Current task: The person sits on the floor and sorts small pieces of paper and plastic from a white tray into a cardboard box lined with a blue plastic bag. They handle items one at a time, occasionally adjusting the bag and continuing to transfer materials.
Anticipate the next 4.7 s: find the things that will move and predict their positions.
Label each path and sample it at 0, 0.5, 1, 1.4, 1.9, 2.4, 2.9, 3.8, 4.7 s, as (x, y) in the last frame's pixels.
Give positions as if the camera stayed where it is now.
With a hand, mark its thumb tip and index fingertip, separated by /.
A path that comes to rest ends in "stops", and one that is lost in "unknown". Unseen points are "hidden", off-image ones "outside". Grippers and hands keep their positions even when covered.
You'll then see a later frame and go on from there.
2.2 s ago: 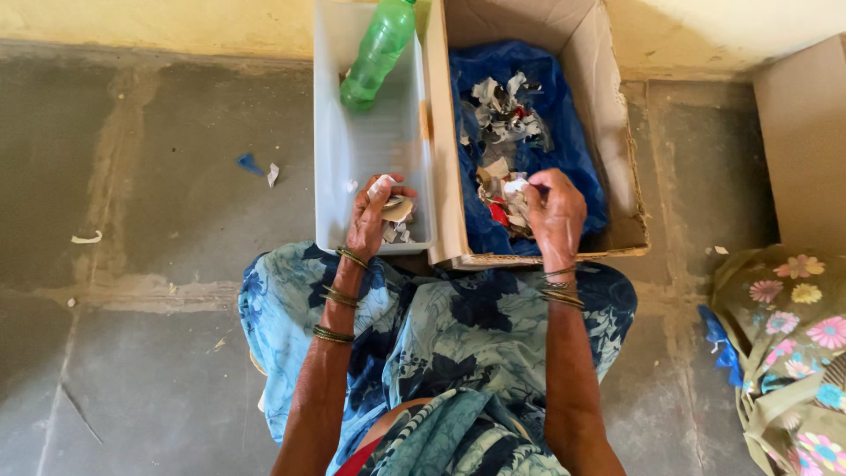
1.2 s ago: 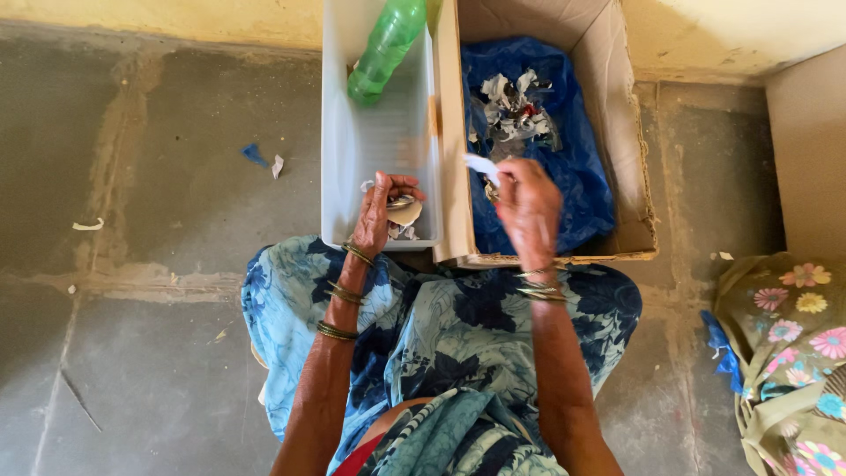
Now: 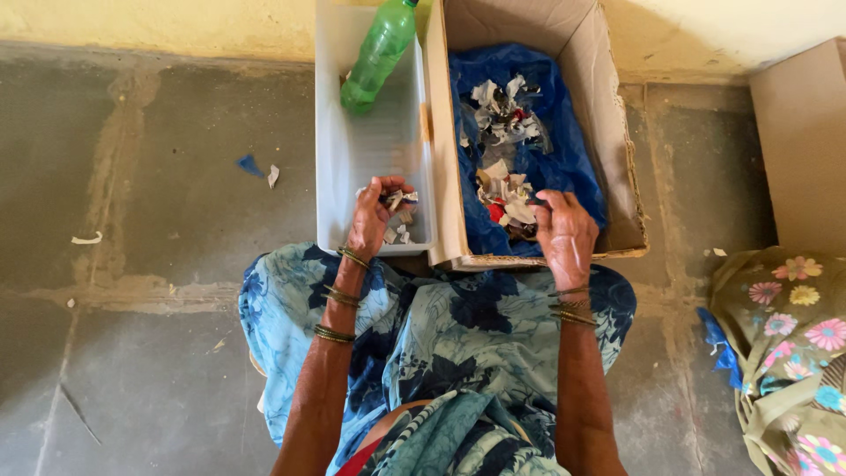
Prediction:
brown cardboard scrap: (464, 211) (525, 215) (525, 215) hidden hidden hidden hidden hidden hidden
printed wrapper scrap: (400, 198) (396, 197) (535, 187) hidden hidden hidden hidden hidden hidden
handful of small paper scraps: (398, 233) (398, 233) (398, 233) (398, 233) (398, 233) (405, 235) (405, 235) (383, 207) (378, 204)
left hand: (372, 180)/(400, 182) (367, 179)/(398, 181) (358, 177)/(397, 174) (399, 184)/(392, 171) (390, 231)/(371, 208) (418, 227)/(413, 205) (407, 247)/(408, 243) (384, 191)/(383, 187) (380, 189)/(376, 183)
right hand: (538, 200)/(536, 196) (410, 198)/(411, 194) (554, 196)/(562, 191) (531, 215)/(537, 208) (533, 212)/(542, 206) (531, 214)/(540, 207) (530, 216)/(537, 211) (417, 192)/(424, 175) (454, 202)/(456, 195)

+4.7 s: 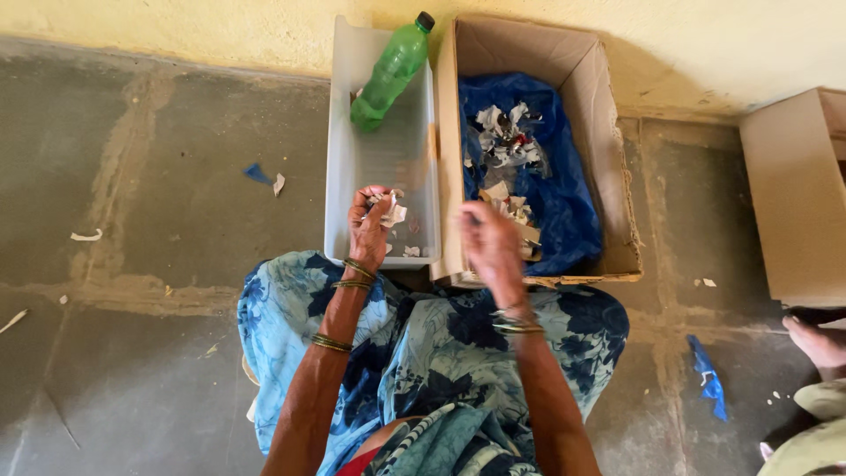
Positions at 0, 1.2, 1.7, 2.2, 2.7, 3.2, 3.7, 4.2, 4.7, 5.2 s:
handful of small paper scraps: (386, 209) (396, 207) (396, 210) (407, 210) (401, 212) (402, 212) (395, 207) (395, 209) (396, 204) (408, 207)
left hand: (386, 198)/(381, 192) (395, 201)/(395, 194) (396, 201)/(398, 194) (416, 214)/(401, 179) (407, 209)/(414, 203) (392, 192)/(411, 197) (384, 187)/(405, 195) (374, 184)/(407, 196) (376, 184)/(407, 195) (373, 184)/(416, 198)
right hand: (458, 212)/(459, 207) (468, 211)/(468, 205) (488, 202)/(487, 199) (446, 210)/(442, 194) (463, 199)/(471, 195) (457, 214)/(453, 203) (475, 206)/(477, 200) (434, 216)/(438, 205) (467, 209)/(470, 204) (451, 206)/(450, 196)

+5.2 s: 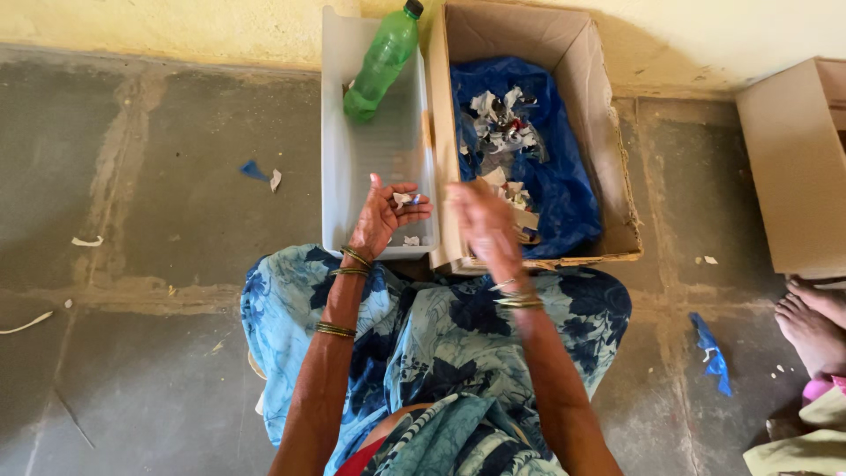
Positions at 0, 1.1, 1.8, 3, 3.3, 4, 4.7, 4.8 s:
blue plastic bag: (529, 159) (529, 159) (529, 159) (508, 147) (512, 153) (543, 164) (532, 110) (484, 105)
pile of crumpled plastic wrapper scraps: (502, 126) (502, 126) (502, 126) (507, 122) (511, 124) (538, 128) (529, 53) (469, 53)
left hand: (371, 178)/(414, 190) (412, 252)/(419, 242) (399, 220)/(391, 214) (514, 194)/(513, 183) (502, 149)/(489, 122) (493, 132)/(484, 128) (439, 71)/(440, 49) (399, 91)/(399, 76)
right hand: (451, 198)/(449, 187) (518, 222)/(524, 210) (524, 222)/(526, 209) (497, 227)/(519, 185) (546, 203)/(530, 182) (597, 249)/(574, 227) (582, 211)/(567, 175) (538, 200)/(518, 167)

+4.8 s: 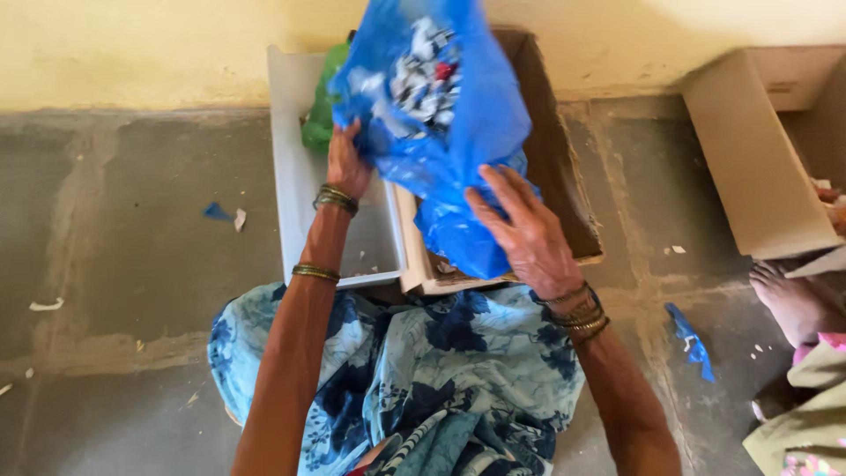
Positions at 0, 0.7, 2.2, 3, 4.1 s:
blue plastic bag: (439, 130) (329, 159) (325, 185) (321, 189) (321, 150)
left hand: (358, 121)/(358, 106) (293, 204)/(275, 189) (261, 195)/(245, 184) (312, 135)/(274, 83) (227, 155)/(239, 172)
right hand: (496, 222)/(472, 192) (316, 265)/(307, 253) (382, 179)/(373, 161) (390, 250)/(377, 231) (323, 277)/(332, 204)

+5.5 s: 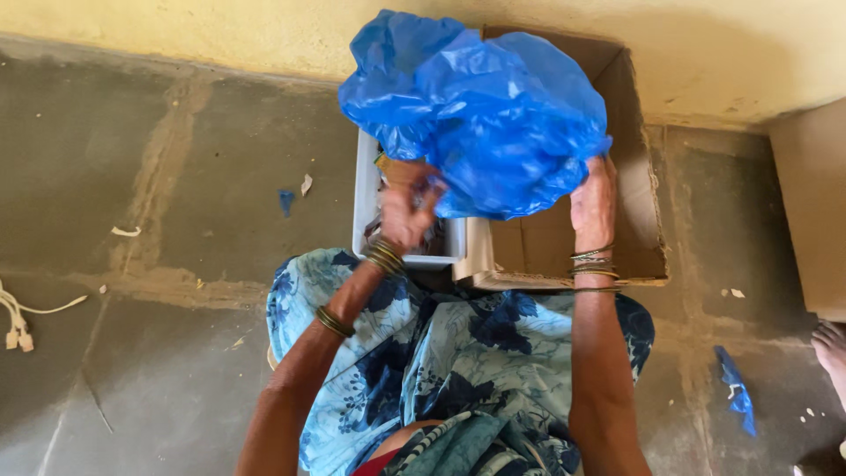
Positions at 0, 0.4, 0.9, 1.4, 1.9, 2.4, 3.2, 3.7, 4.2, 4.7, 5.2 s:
blue plastic bag: (478, 116) (490, 108) (508, 107) (552, 125) (567, 142) (539, 162) (544, 169) (539, 175) (525, 190) (532, 167) (530, 166)
left hand: (441, 183)/(423, 164) (399, 117)/(365, 68) outside unknown
right hand: (599, 141)/(584, 127) (503, 192)/(547, 138) (662, 172)/(665, 165) (677, 258)/(689, 262) (642, 254)/(659, 259) (581, 253)/(593, 248) (564, 251)/(572, 234) (582, 122)/(602, 91) (558, 99)/(566, 84) (598, 67)/(622, 40) (492, 209)/(479, 171)

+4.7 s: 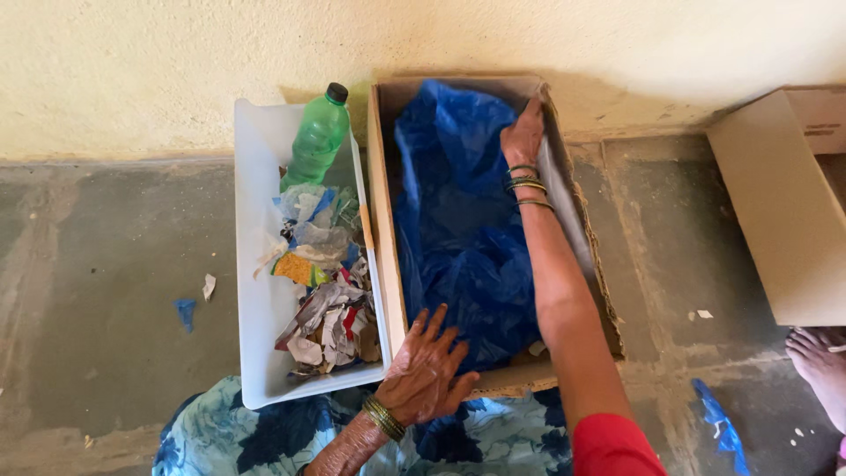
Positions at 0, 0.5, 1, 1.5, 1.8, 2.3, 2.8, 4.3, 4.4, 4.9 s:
blue plastic bag: (469, 227) (467, 228) (470, 225) (466, 250) (468, 248) (476, 241) (473, 240) (465, 231) (468, 232) (464, 252)
left hand: (474, 379)/(462, 346) (474, 376)/(456, 349) (476, 378)/(461, 348) (469, 366)/(443, 338) (448, 368)/(439, 347) (460, 358)/(432, 352) (452, 337)/(439, 320) (471, 365)/(468, 350) (464, 369)/(460, 357) (408, 366)/(404, 343)
right hand: (517, 114)/(536, 83) (434, 282)/(412, 242) (451, 261)/(438, 204) (487, 305)/(479, 266) (516, 305)/(508, 267) (480, 262)/(474, 229) (503, 324)/(494, 325) (435, 248)/(432, 210) (436, 288)/(416, 247) (433, 231)/(431, 206)

